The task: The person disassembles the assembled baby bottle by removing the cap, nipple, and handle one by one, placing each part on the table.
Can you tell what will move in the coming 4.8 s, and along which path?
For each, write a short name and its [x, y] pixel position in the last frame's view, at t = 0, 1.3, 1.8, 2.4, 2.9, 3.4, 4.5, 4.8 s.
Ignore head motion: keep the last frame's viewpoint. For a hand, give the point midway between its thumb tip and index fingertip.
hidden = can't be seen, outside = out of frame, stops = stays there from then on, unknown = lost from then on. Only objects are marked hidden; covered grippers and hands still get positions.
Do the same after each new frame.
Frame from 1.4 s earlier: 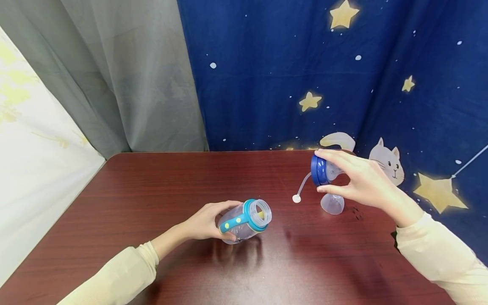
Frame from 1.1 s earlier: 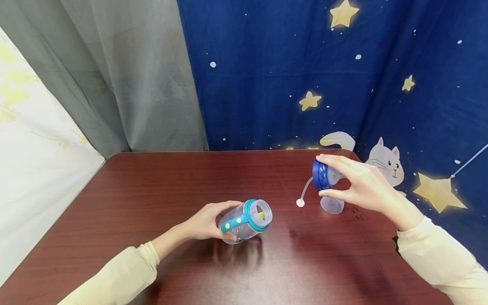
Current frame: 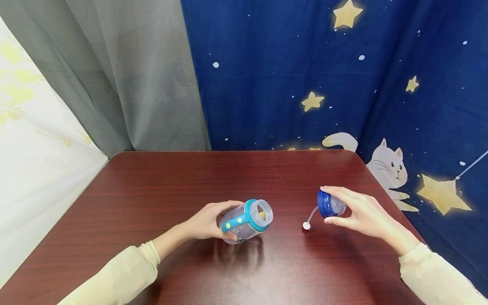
blue nipple collar with straw: [329, 204] [341, 231] [340, 237] [339, 240] [342, 237] stops
right hand: [322, 207] [331, 233] [332, 239] [330, 244] [325, 235] [312, 210] [271, 213] [265, 214]

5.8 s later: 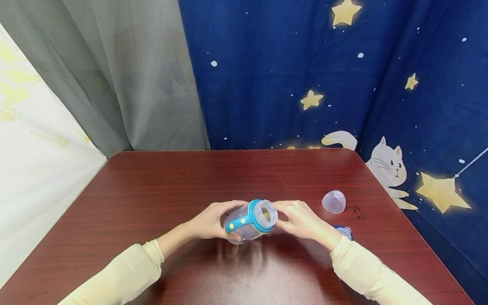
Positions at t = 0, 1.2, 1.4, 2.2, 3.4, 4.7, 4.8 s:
turquoise and yellow bottle handle ring: [258, 217] [259, 217] [259, 217] [267, 211] [278, 197] [276, 167] [275, 165]
right hand: [263, 217] [266, 216] [267, 215] [276, 212] [289, 198] [285, 174] [285, 172]

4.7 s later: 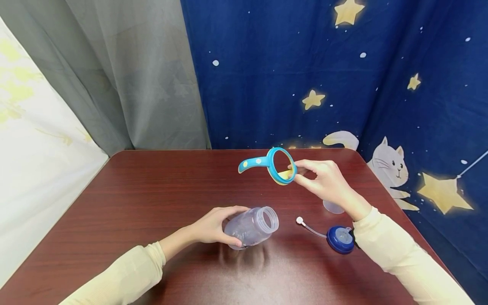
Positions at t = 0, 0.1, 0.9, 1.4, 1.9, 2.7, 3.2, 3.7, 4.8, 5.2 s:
turquoise and yellow bottle handle ring: [277, 166] [276, 164] [275, 150] [274, 146] [271, 148] [268, 154] [267, 160] [267, 165] [264, 171] [264, 174]
right hand: [286, 173] [286, 172] [284, 162] [283, 159] [279, 162] [274, 168] [273, 173] [273, 178] [270, 184] [269, 186]

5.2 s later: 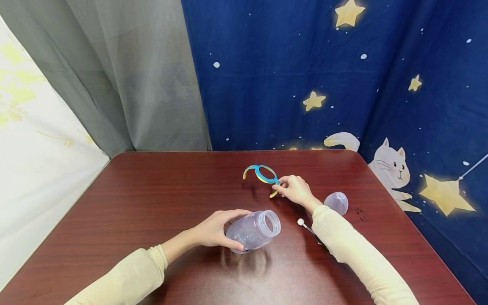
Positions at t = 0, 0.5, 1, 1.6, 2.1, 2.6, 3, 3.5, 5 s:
right hand: [270, 188] [270, 189] [270, 189] [273, 192] [274, 192] [279, 188] [280, 182] [274, 179] [281, 176]

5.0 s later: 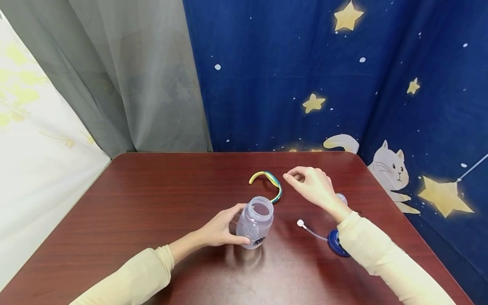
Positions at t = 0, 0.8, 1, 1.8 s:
right hand: [281, 176] [282, 185] stops

